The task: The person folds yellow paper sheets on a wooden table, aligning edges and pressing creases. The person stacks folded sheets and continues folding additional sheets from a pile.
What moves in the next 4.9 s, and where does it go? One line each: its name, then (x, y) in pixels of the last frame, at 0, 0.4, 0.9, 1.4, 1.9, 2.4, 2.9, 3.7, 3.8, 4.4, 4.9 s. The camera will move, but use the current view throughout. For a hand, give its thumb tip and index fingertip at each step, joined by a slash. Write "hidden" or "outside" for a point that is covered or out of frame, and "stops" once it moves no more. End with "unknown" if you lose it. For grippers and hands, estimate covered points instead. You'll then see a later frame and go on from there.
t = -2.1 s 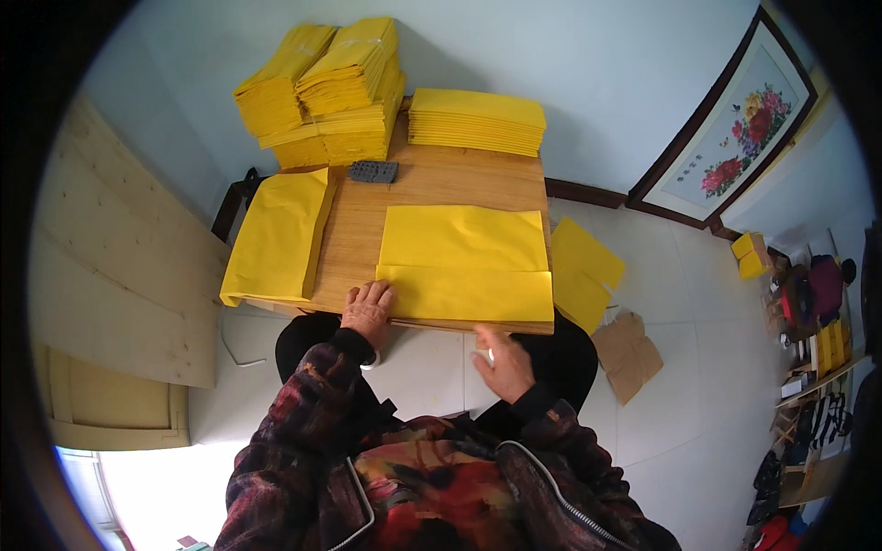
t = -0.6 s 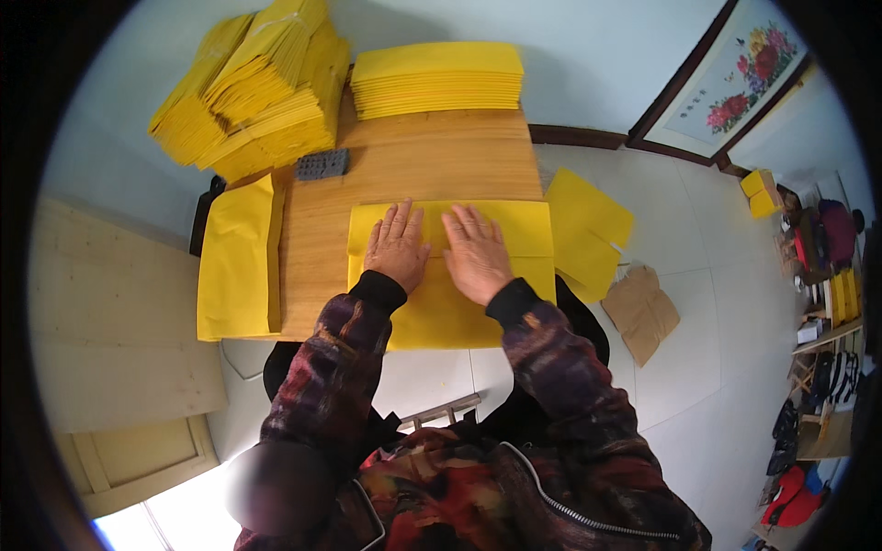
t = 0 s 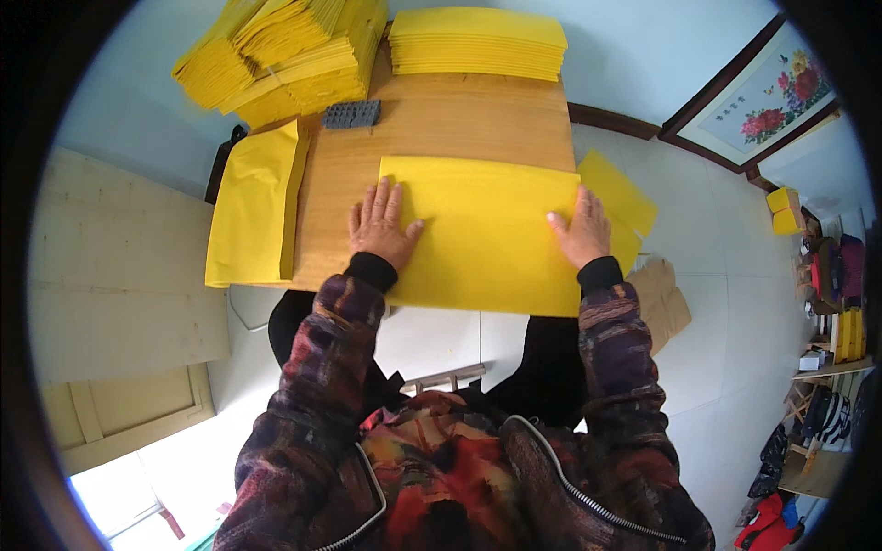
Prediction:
yellow paper sheet: (481, 234) (475, 234) (467, 248) (465, 248) (466, 239) stops
left hand: (425, 222)/(402, 184) (407, 302)/(414, 254) (371, 301)/(385, 277) (370, 296)/(373, 285) (364, 263)/(371, 250) (365, 241)/(367, 231) (366, 239)/(364, 239) (370, 236)/(357, 241) (370, 235)/(356, 240) (380, 237)/(362, 236) (376, 239)/(365, 229)
right hand: (549, 216)/(582, 187) (548, 308)/(560, 257) (569, 299)/(555, 273) (567, 302)/(557, 282) (568, 276)/(567, 268) (564, 250)/(575, 263) (566, 245)/(573, 255) stops

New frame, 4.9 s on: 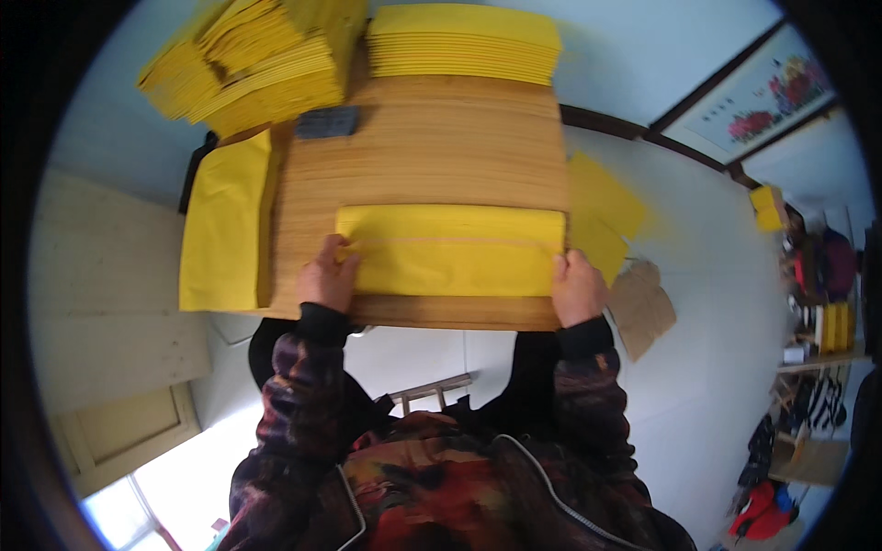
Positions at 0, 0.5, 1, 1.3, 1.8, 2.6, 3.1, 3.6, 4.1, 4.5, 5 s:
left hand: (356, 257)/(344, 247) (354, 256)/(344, 243) (350, 258)/(340, 244) (351, 257)/(341, 245) (408, 265)/(413, 236) (385, 254)/(363, 214) (377, 254)/(358, 215) (384, 250)/(363, 214) (399, 249)/(374, 212) (449, 240)/(425, 200) (391, 235)/(364, 201)
right hand: (556, 257)/(567, 267) (404, 291)/(415, 243) (419, 265)/(434, 221) (447, 257)/(468, 214) (490, 250)/(513, 209) (406, 258)/(420, 213) (488, 254)/(526, 212) (376, 262)/(385, 225) (506, 246)/(532, 206) (516, 242)/(537, 203) (504, 242)/(529, 203)

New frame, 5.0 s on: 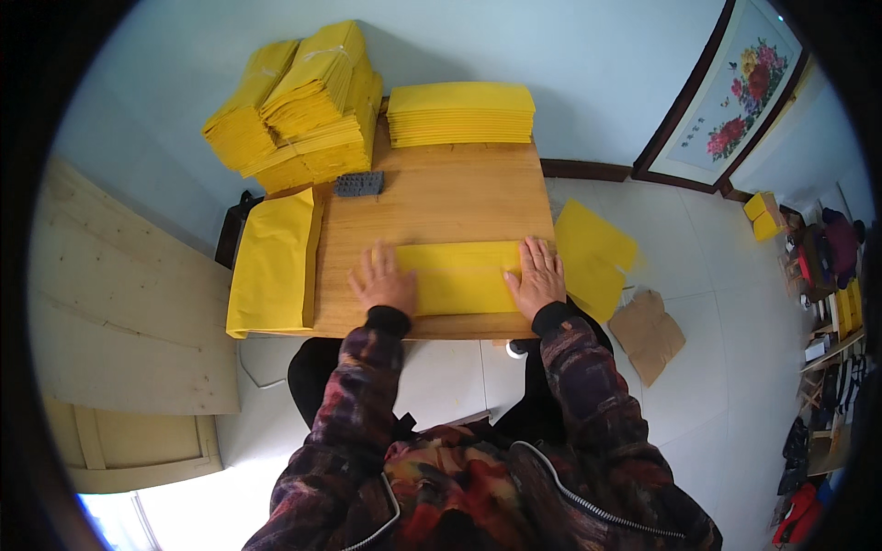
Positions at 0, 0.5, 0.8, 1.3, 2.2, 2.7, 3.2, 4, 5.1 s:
yellow paper sheet: (463, 278) (455, 278) (455, 275) (491, 271) (511, 302) (531, 332) (540, 355) (486, 131) (460, 99)
left hand: (414, 276)/(390, 248) (398, 288)/(378, 259) (388, 286)/(370, 260) (421, 279)/(402, 251) (422, 288)/(409, 285) (442, 303)/(430, 300) (448, 334)/(460, 340) (400, 110)/(404, 112) (385, 89)/(386, 96)
right hand: (507, 276)/(524, 242) (508, 275)/(525, 243) (518, 265)/(537, 238) (563, 274)/(565, 269) (589, 315)/(586, 310) (605, 359)/(604, 349) (619, 383)/(616, 371) (577, 140)/(573, 141) (524, 89)/(527, 96)

